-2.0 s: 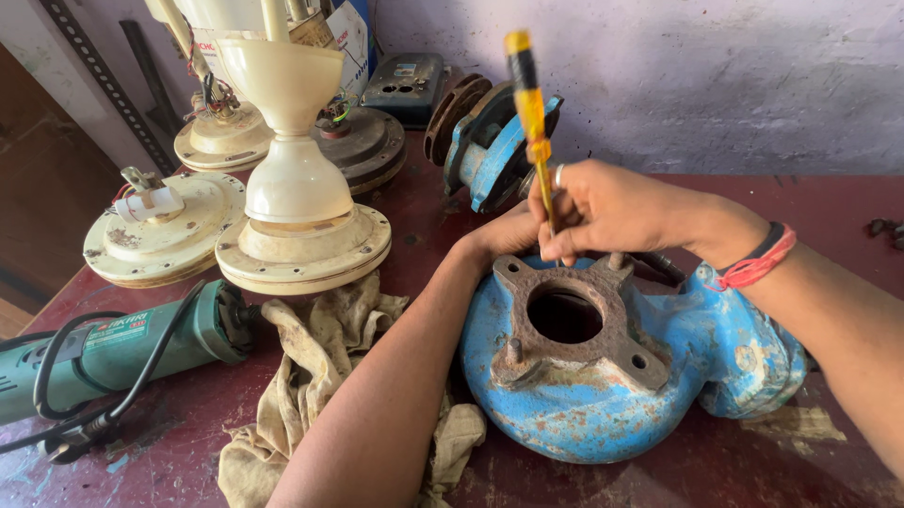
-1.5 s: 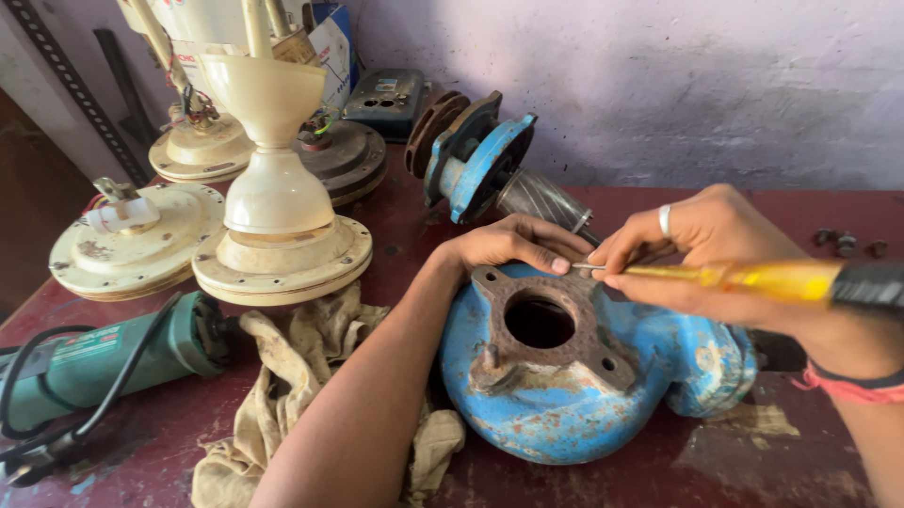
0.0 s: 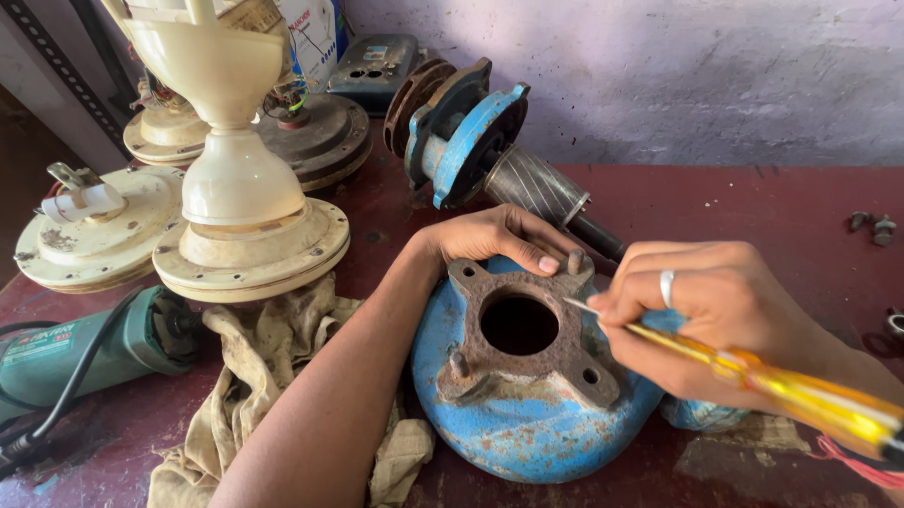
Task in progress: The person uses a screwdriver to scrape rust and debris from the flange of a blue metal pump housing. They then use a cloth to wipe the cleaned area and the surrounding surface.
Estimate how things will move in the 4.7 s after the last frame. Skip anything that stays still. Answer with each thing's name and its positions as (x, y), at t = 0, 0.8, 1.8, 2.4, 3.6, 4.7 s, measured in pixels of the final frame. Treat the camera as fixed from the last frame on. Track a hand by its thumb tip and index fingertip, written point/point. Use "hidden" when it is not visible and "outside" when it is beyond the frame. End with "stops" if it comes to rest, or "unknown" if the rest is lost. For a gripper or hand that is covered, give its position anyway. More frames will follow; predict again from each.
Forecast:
yellow-handled screwdriver: (734, 367) (732, 375) (721, 367) (728, 367) (733, 335) (727, 373)
left hand: (553, 272)/(579, 254) (555, 266)/(577, 253) (560, 269)/(578, 257) (558, 267)/(577, 259) (548, 269)/(575, 258) (389, 432)/(390, 342)
right hand: (609, 329)/(623, 319) (603, 328)/(604, 313) (602, 331)/(602, 314) (609, 330)/(604, 309) (602, 319)/(597, 306) (617, 346)/(606, 317)

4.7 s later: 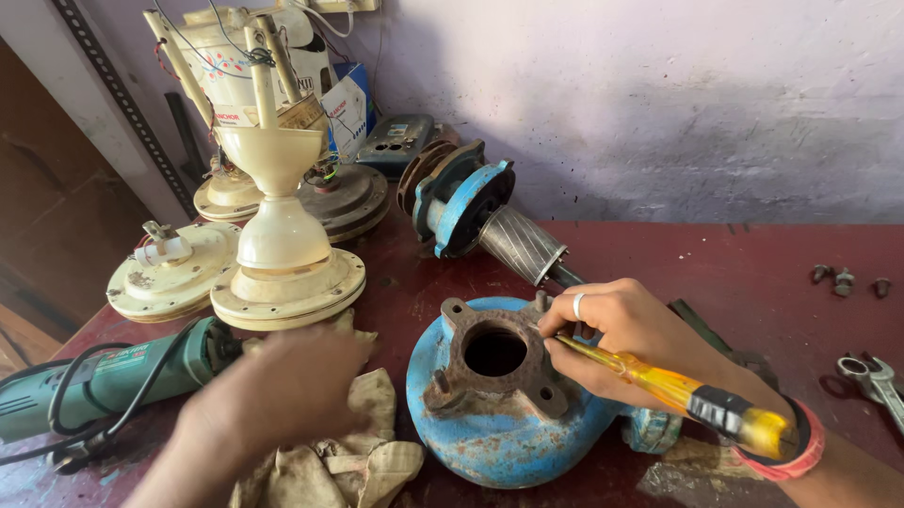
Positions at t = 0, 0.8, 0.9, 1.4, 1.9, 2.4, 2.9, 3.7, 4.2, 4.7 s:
yellow-handled screwdriver: (631, 368) (692, 311) (688, 313) (681, 313) (683, 319) (687, 307) (676, 315) (677, 321) (677, 321) (673, 313)
dirty beige cloth: (353, 452) (452, 398) (455, 390) (459, 388) (451, 388) (423, 353) (435, 347) (346, 361) (250, 425) (408, 383)
left hand: (382, 419)/(387, 351) (535, 337)/(509, 311) (531, 324)/(523, 301) (511, 311)/(496, 271) (504, 318)/(504, 284) (465, 296)/(457, 248) (482, 273)/(457, 273) (282, 268)/(271, 265) (181, 319)/(162, 308) (506, 341)/(490, 284)
right hand: (552, 349)/(545, 328) (587, 291)/(586, 292) (586, 293)/(585, 293) (578, 292)/(578, 293) (579, 298)/(577, 297) (577, 290)/(579, 290) (571, 297)/(571, 297) (573, 300)/(576, 302) (573, 299)/(574, 302) (570, 293)/(573, 295)

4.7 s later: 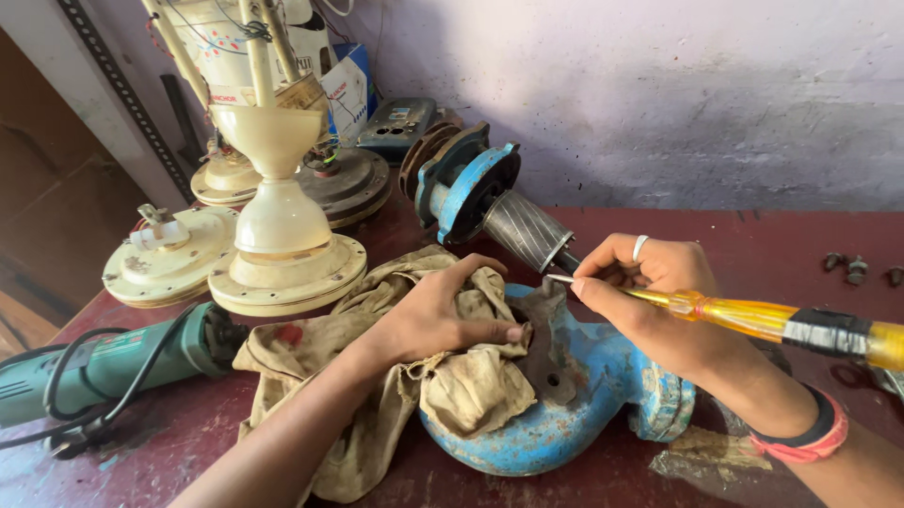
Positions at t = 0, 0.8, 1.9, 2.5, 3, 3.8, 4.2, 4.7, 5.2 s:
yellow-handled screwdriver: (688, 305) (683, 305) (680, 315) (467, 154) (427, 165) (410, 193) (405, 203) (381, 220) (389, 216)
dirty beige cloth: (410, 374) (390, 359) (362, 422) stops
left hand: (511, 332)/(495, 273) (388, 346)/(378, 295) (445, 263)/(469, 262) (425, 246)/(455, 250) (421, 240)/(449, 248) (427, 256)/(450, 253) (428, 255)/(448, 255) (429, 252)/(443, 255) (431, 260)/(447, 256)
right hand: (580, 283)/(583, 284) (578, 286)/(578, 286) (569, 299)/(576, 293) (411, 226)/(405, 223) (431, 229)/(436, 241) (437, 266)/(435, 265) (421, 275)/(431, 273) (413, 282)/(428, 280) (414, 285)/(421, 277)

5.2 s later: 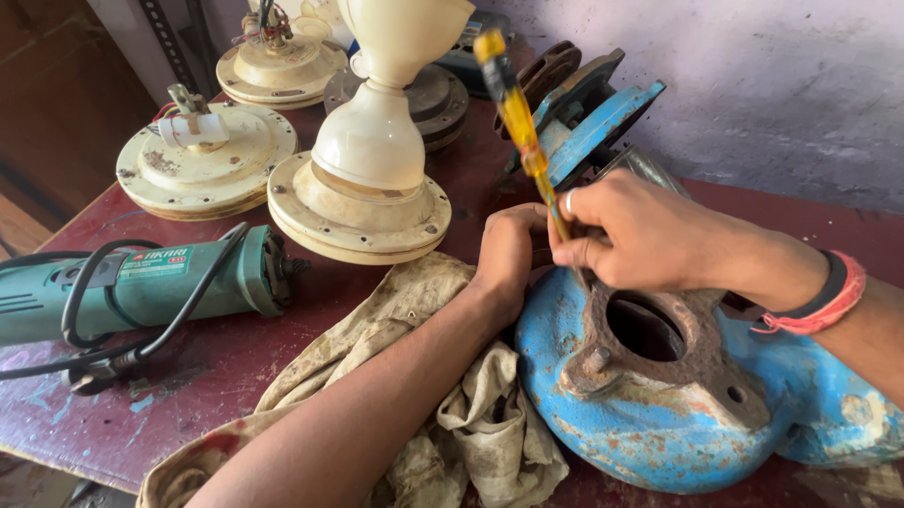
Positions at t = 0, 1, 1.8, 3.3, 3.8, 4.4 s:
yellow-handled screwdriver: (534, 161) (546, 171) (594, 175) (567, 155) (542, 170) (544, 172)
left hand: (542, 223)/(565, 222) (543, 223)/(567, 221) (547, 230)/(576, 222) (546, 217)/(568, 224) (545, 217)/(567, 222) (527, 218)/(571, 178)
right hand: (552, 256)/(559, 247) (559, 258)/(562, 260) (578, 284)/(579, 273) (543, 272)/(546, 273) (549, 273)/(547, 268) (568, 278)/(573, 268)

